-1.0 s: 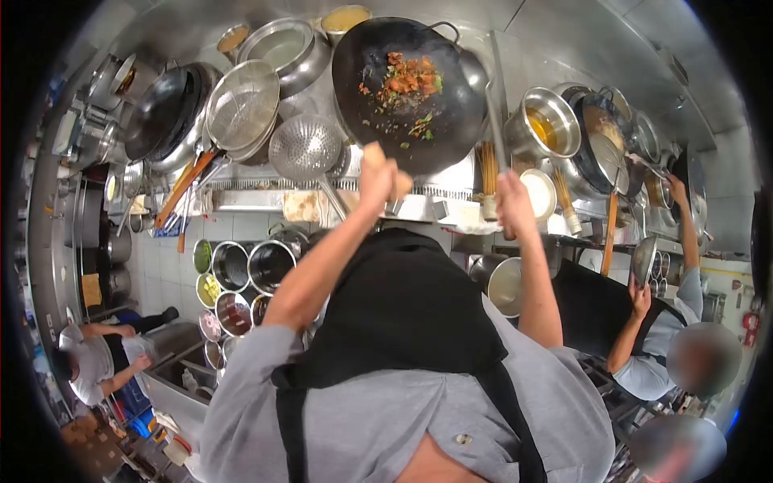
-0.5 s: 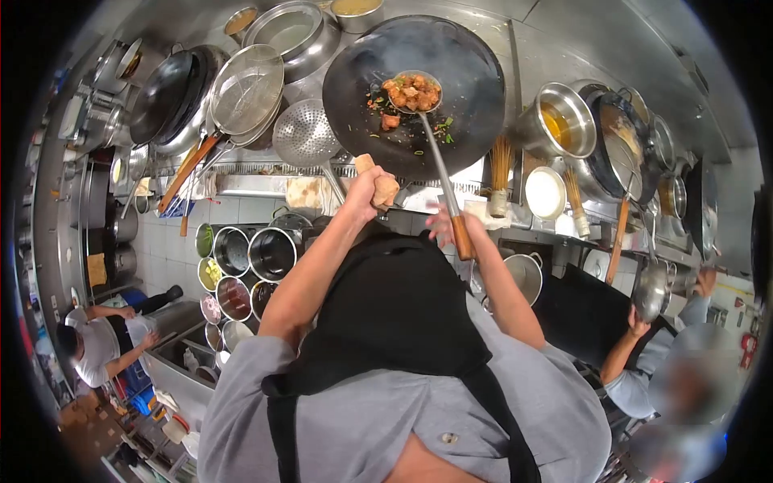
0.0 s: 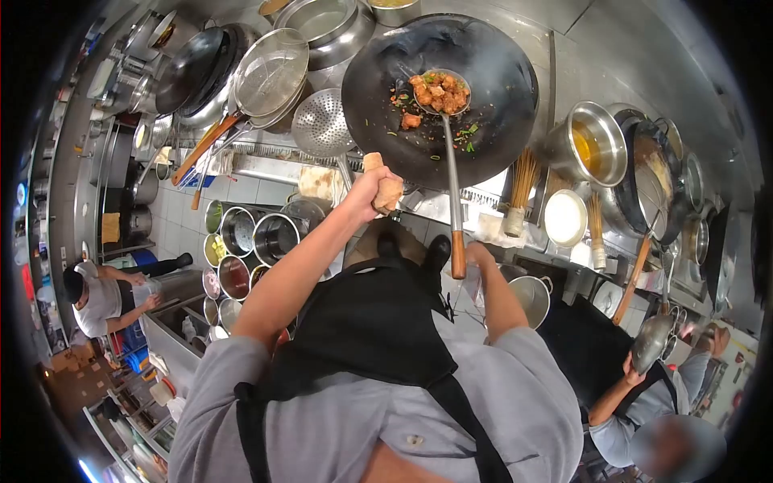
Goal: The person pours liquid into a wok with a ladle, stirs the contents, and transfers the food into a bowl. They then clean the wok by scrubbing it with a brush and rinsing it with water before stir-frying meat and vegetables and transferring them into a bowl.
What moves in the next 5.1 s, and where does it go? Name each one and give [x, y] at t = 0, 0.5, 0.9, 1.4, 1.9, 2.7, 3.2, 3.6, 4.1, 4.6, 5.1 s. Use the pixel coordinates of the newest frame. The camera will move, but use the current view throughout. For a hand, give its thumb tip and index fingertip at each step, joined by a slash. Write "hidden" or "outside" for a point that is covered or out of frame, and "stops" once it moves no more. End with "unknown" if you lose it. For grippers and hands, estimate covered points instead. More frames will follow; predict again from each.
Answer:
black wok with wooden handle: [440, 101] [388, 135] [262, 391] outside outside outside outside outside outside outside outside
long steel ladle with wooden grip: [449, 147] [441, 149] [260, 236] [254, 465] [267, 437] [302, 480] outside [292, 475] outside [266, 444] [277, 470]
folded tan cloth: [388, 193] [366, 222] [344, 416] outside outside outside outside outside outside outside outside
left hand: [393, 174]/[398, 177] [365, 204]/[366, 207] [331, 409]/[325, 395] outside outside outside outside outside outside outside outside
right hand: [465, 249]/[464, 246] [467, 235]/[464, 227] [466, 328]/[445, 302] [282, 471]/[283, 465] [284, 434]/[278, 431] [315, 478]/[311, 473] outside [297, 477]/[298, 471] outside [276, 435]/[268, 433] [313, 473]/[311, 469]

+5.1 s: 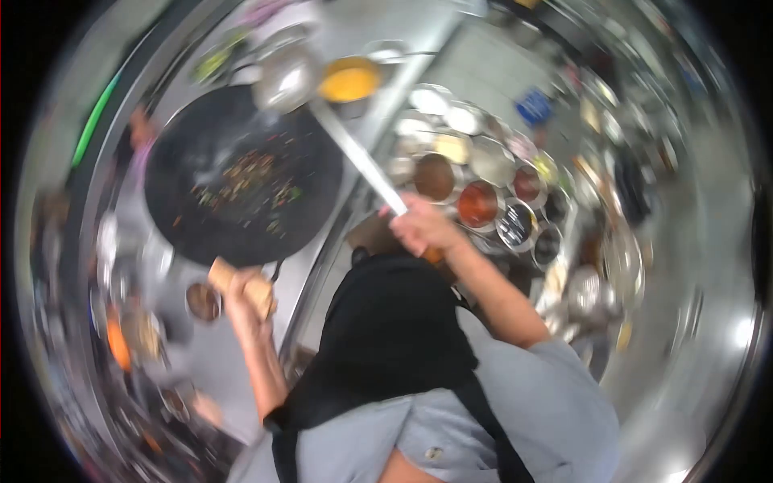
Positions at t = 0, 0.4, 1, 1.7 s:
black wok with wooden handle: [244, 176] [666, 337] [628, 392] [624, 385]
long steel ladle with wooden grip: [332, 127] [550, 239] [614, 401] [612, 367]
folded tan cloth: [257, 295] [442, 388] [601, 369] [597, 362]
left hand: [245, 269]/[253, 269] [484, 364]/[470, 330] [611, 368]/[607, 365] [602, 371]/[592, 369]
right hand: [398, 222]/[389, 212] [526, 424]/[515, 402] [585, 425]/[588, 417] [636, 349]/[637, 351]

